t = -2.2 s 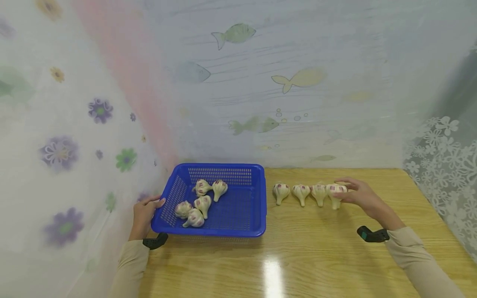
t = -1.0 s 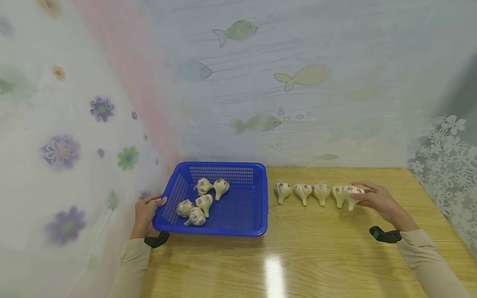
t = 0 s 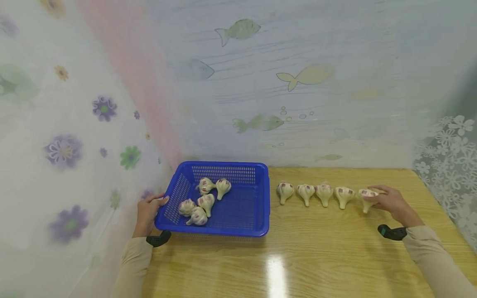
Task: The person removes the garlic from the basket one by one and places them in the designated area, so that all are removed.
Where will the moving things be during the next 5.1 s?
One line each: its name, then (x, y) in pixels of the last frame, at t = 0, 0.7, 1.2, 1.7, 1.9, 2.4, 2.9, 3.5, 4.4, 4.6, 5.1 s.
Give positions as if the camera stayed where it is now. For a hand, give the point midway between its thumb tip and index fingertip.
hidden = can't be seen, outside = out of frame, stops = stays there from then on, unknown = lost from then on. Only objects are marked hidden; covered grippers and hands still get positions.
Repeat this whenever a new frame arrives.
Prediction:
right hand: (363, 191) (362, 193) (364, 192) (365, 188) (362, 185) (345, 181) (323, 180) (302, 180) (268, 182) (262, 182) (248, 182)

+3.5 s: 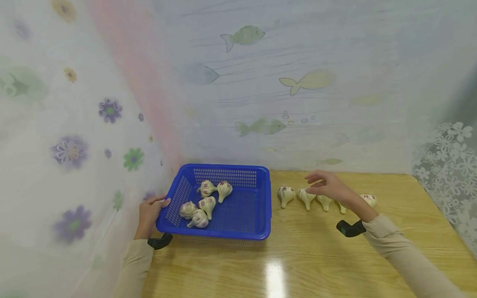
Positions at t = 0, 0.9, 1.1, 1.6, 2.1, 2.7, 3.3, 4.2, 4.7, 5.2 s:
right hand: (303, 183) (270, 185) (263, 185) (250, 185) (240, 185) (232, 189) (225, 187) (221, 188) (226, 186) (230, 182)

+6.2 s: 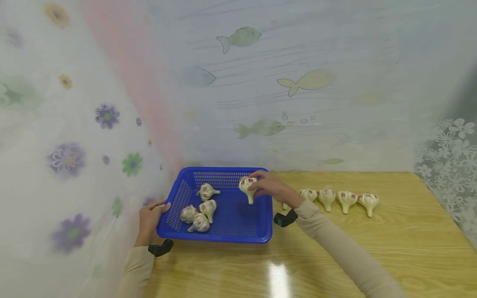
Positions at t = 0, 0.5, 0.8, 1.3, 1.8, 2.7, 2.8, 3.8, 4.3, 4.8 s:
white garlic bulb with purple streaks: (248, 186) (259, 187) (265, 189) (273, 191) (280, 195) (287, 207) (287, 210) (287, 221) stops
right hand: (246, 183) (256, 184) (263, 185) (271, 187) (279, 190) (287, 202) (287, 204) (286, 216) stops

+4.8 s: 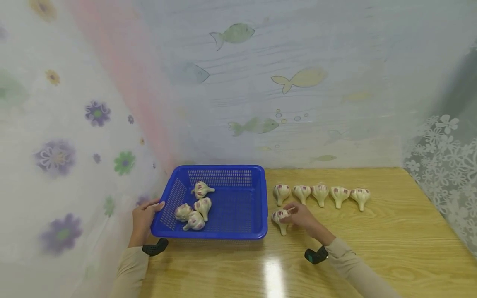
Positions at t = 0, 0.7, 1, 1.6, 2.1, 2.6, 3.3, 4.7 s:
right hand: (280, 215) (280, 206) (278, 198) (255, 191) (239, 191) (221, 196) (200, 199) (203, 204)

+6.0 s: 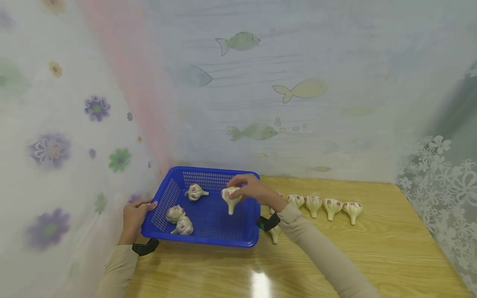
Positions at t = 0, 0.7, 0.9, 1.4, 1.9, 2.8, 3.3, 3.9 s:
white garlic bulb with purple streaks: (231, 197) (259, 200) (267, 202) (289, 207) (298, 216) (303, 228) stops
right hand: (226, 192) (255, 194) (264, 196) (285, 201) (296, 209) (300, 220) stops

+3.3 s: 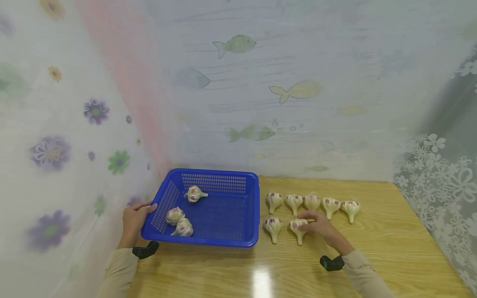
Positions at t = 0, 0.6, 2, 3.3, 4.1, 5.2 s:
white garlic bulb with purple streaks: (195, 194) (195, 194) (195, 194) (194, 193) (185, 208) (210, 199)
right hand: (296, 222) (297, 221) (249, 189) (195, 195) (179, 210) (204, 196)

